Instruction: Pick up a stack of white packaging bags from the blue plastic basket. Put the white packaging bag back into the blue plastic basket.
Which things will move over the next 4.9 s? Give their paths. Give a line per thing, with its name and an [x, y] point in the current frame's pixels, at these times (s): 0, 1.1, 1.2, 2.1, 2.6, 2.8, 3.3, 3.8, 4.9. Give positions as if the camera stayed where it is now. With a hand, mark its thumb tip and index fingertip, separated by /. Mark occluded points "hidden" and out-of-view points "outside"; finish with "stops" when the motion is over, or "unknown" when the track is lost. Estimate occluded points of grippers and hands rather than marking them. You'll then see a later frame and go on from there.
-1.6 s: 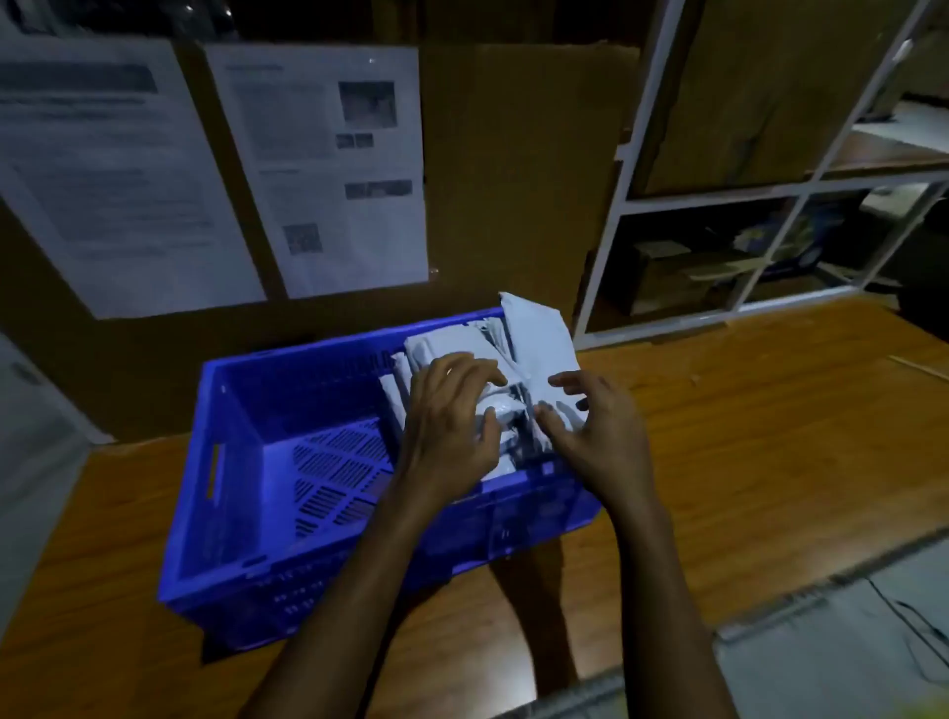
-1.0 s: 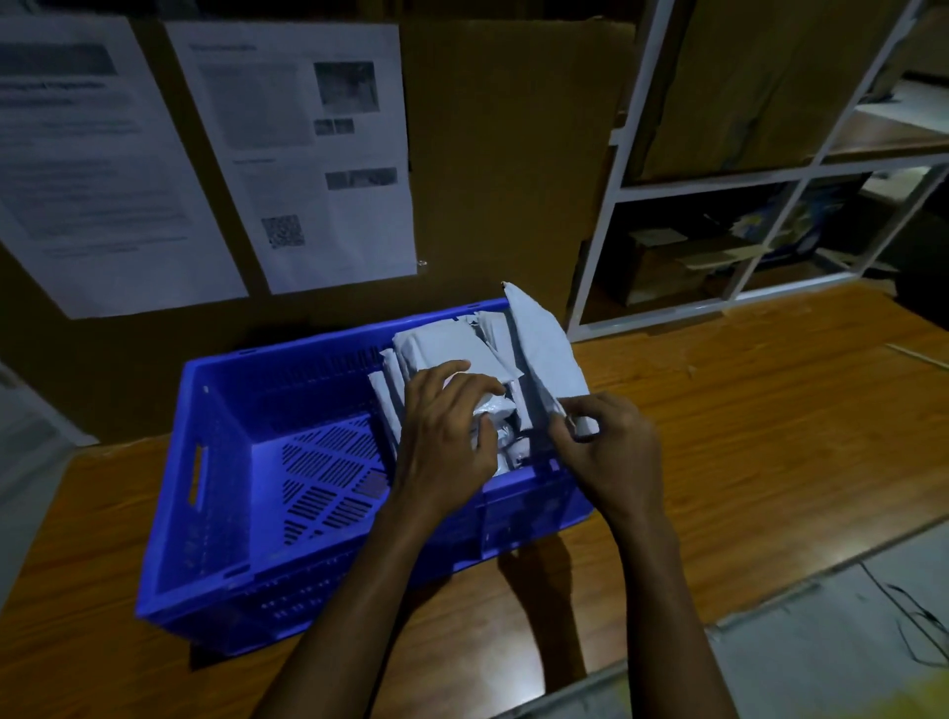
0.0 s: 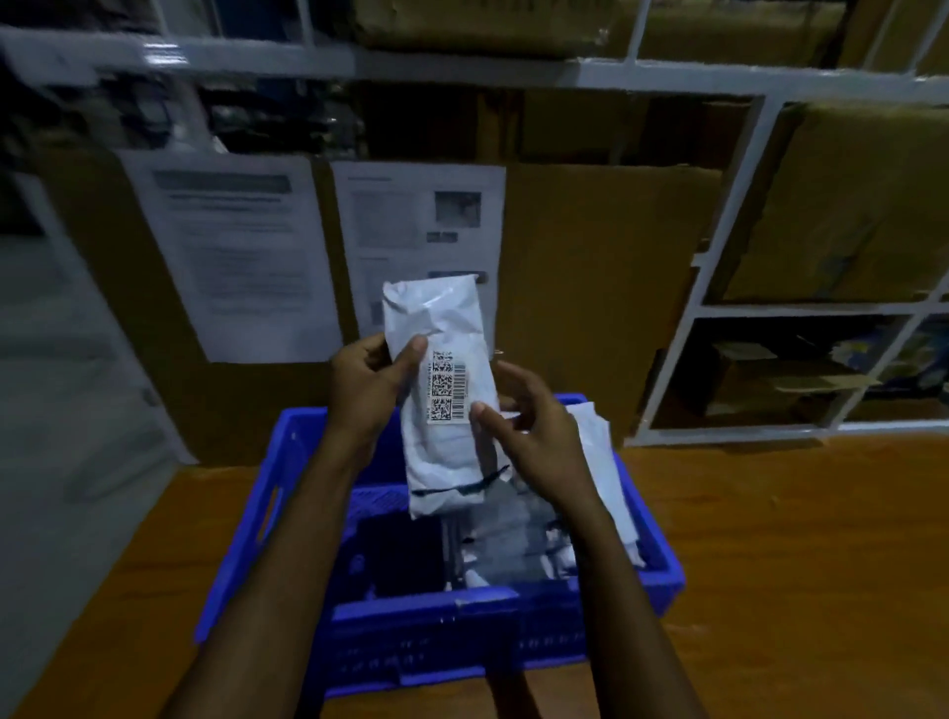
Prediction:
white packaging bag: [443, 393] [294, 529] [294, 539] [286, 543] [295, 533] stops
small white packaging bag: [504, 511] [504, 511] [504, 511] [504, 511] [504, 511] [504, 511] [494, 451] [498, 412] [488, 402]
left hand: [424, 343]/[424, 341] [332, 482]/[334, 481] [332, 491]/[333, 494] [342, 514]/[332, 514] [363, 459]/[380, 447] [403, 447]/[414, 430] [462, 473]/[489, 449] [458, 434]/[477, 402] [458, 411]/[462, 371]
right hand: [476, 404]/[496, 367] [372, 545]/[368, 528] [365, 538]/[367, 528] [332, 582]/[344, 563] [369, 492]/[369, 473] [435, 458]/[423, 438] [538, 499]/[516, 473] [554, 462]/[532, 450] [545, 432]/[531, 405]

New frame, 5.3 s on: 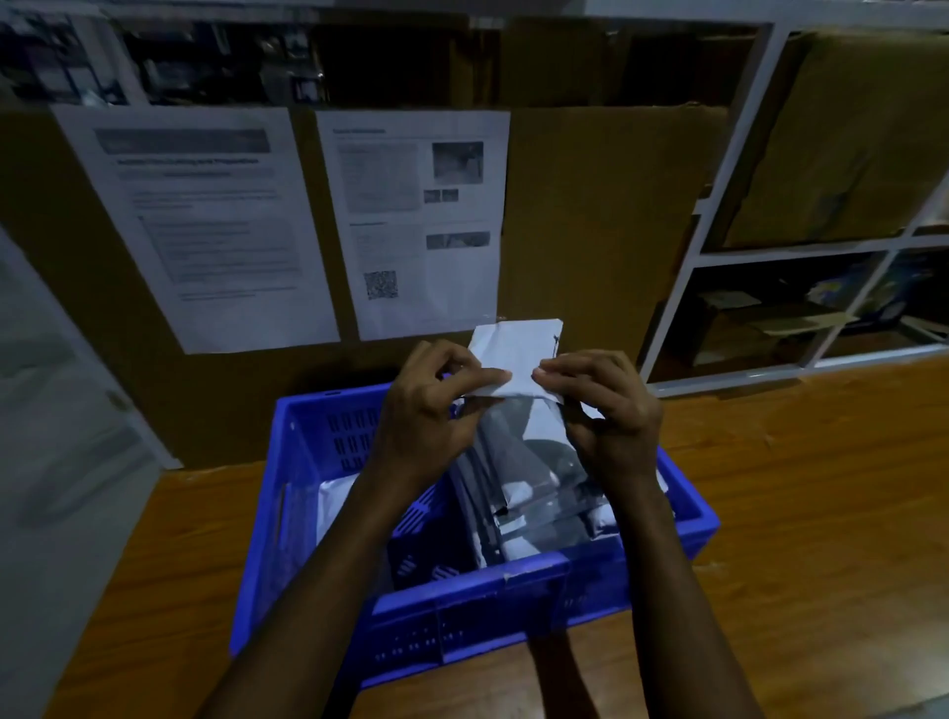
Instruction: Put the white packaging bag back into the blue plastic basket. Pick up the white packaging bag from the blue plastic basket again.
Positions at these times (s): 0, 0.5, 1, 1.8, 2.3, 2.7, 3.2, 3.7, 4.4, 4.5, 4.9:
small white packaging bag: [515, 359] [477, 374] [451, 385] [390, 433] [342, 525] [346, 537] [347, 541] [352, 530] stops
white packaging bag: [519, 452] [519, 452] [519, 452] [519, 452] [519, 452] [519, 452] [519, 452] [513, 434] [492, 394] [493, 382] [449, 378]
left hand: [488, 391]/[497, 364] [416, 381]/[419, 348] [400, 390]/[400, 383] [345, 434]/[332, 415] [343, 465]/[346, 469] [345, 473]/[347, 475] [342, 474]/[348, 481] [472, 394]/[466, 389] [430, 361]/[411, 362] [413, 369]/[404, 355] [371, 387]/[366, 362]
right hand: [563, 382]/[548, 369] [543, 399]/[552, 370] [528, 370]/[539, 340] [412, 401]/[419, 402] [391, 475]/[382, 485] [366, 505]/[392, 501] [370, 488]/[392, 469] [515, 411]/[541, 396] [538, 472]/[533, 404] [560, 445]/[541, 389] [543, 422]/[519, 366]

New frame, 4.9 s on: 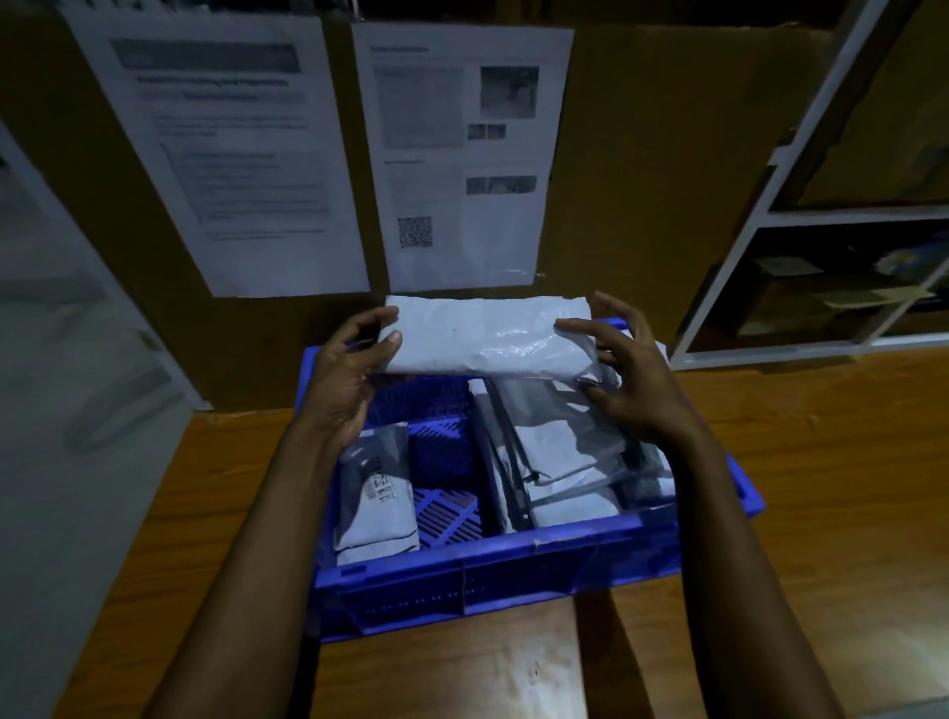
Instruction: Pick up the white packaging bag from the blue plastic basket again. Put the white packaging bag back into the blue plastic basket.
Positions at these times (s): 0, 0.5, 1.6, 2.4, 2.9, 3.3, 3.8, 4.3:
white packaging bag: [489, 336] [487, 328] [466, 430] [373, 456] [363, 482] [360, 485] [368, 495] [368, 495]
left hand: [402, 342]/[397, 315] [386, 351]/[377, 316] [395, 337]/[395, 360] [360, 398]/[365, 409] [376, 427]/[379, 424] [373, 437]/[380, 436] [411, 392]/[417, 390] [528, 408]/[517, 417]
right hand: [581, 388]/[560, 327] [578, 344]/[576, 317] [489, 371]/[481, 387] [414, 428]/[413, 437] [390, 477]/[415, 471] [392, 483]/[412, 462] [415, 398]/[431, 384] [553, 400]/[580, 377]

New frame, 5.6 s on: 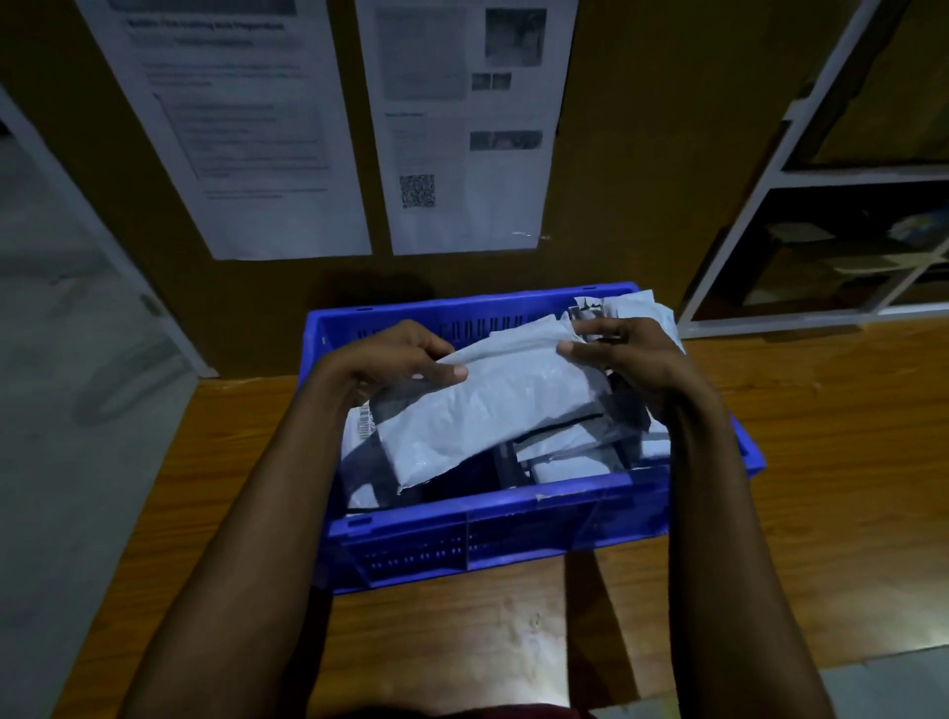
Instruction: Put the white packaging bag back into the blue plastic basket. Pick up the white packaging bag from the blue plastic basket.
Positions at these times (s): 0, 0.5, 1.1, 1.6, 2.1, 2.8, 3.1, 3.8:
white packaging bag: [492, 399] [507, 336] [501, 316] [501, 320] [493, 326] [457, 363] [437, 339] [381, 431]
left hand: [464, 375]/[466, 381] [429, 366]/[424, 371] [393, 351]/[399, 316] [399, 315]/[408, 312] [398, 332]/[381, 297] [396, 289]/[392, 264] [376, 318]/[381, 323] [379, 379]/[390, 374]
right hand: [557, 348]/[565, 333] [590, 319]/[602, 309] [598, 332]/[597, 310] [621, 348]/[595, 321] [581, 331]/[593, 296] [488, 340]/[494, 339] [476, 334]/[486, 335] [421, 420]/[429, 425]

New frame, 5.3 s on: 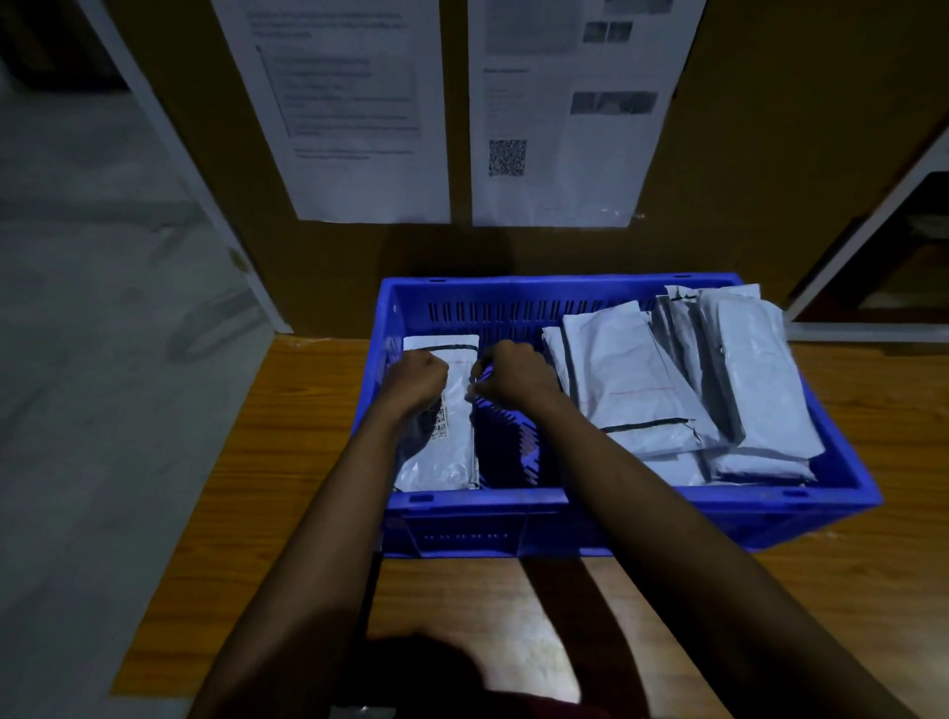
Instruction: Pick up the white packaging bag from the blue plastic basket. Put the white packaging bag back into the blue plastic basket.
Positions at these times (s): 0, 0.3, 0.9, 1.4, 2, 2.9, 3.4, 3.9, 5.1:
white packaging bag: [440, 415] [442, 415] [466, 432] stops
white packaging bag: [633, 379] [633, 379] [633, 379] [633, 379] [669, 396] [666, 326] [699, 327] [751, 322] [667, 449]
left hand: [441, 375]/[445, 375] [443, 375]/[455, 363] [484, 419]/[491, 414] [547, 360]/[556, 348] [571, 390]/[582, 367] [513, 304]/[512, 301] [524, 330]/[504, 263] [539, 310]/[533, 305] [568, 298]/[577, 312]
right hand: [474, 394]/[478, 381] [472, 368]/[476, 360] [576, 350]/[586, 336] [623, 443]/[616, 374] [630, 413]/[667, 335] [780, 331]/[800, 276] [774, 395]/[755, 317] [780, 334]/[785, 323] [617, 402]/[598, 389]

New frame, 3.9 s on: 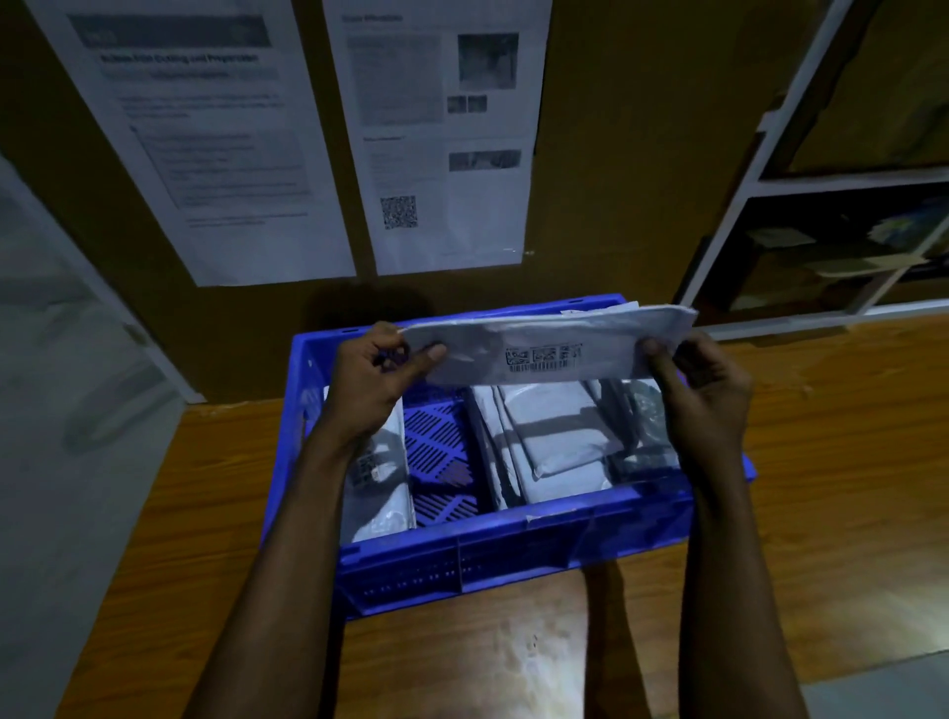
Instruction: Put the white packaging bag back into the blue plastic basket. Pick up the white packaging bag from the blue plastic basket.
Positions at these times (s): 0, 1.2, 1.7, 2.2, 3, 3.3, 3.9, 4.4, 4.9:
white packaging bag: [544, 347] [511, 457] [480, 372] [383, 409] [359, 462] [358, 464] [365, 474] stops
white packaging bag: [559, 421] [559, 421] [559, 421] [559, 421] [559, 421] [559, 421] [559, 421] [542, 391] [527, 384]
left hand: [441, 349]/[436, 344] [465, 334]/[477, 346] [444, 370]/[442, 356] [319, 392]/[329, 360] [366, 414]/[374, 407] [374, 425]/[371, 407] [439, 369]/[443, 361] [585, 474]/[577, 418] [506, 395]/[518, 370]
right hand: [645, 344]/[647, 334] [520, 423]/[504, 414] [514, 361]/[507, 342] [421, 388]/[424, 386] [401, 456]/[409, 450] [388, 462]/[411, 436] [510, 380]/[507, 353] [606, 400]/[603, 369] [593, 383]/[591, 357]

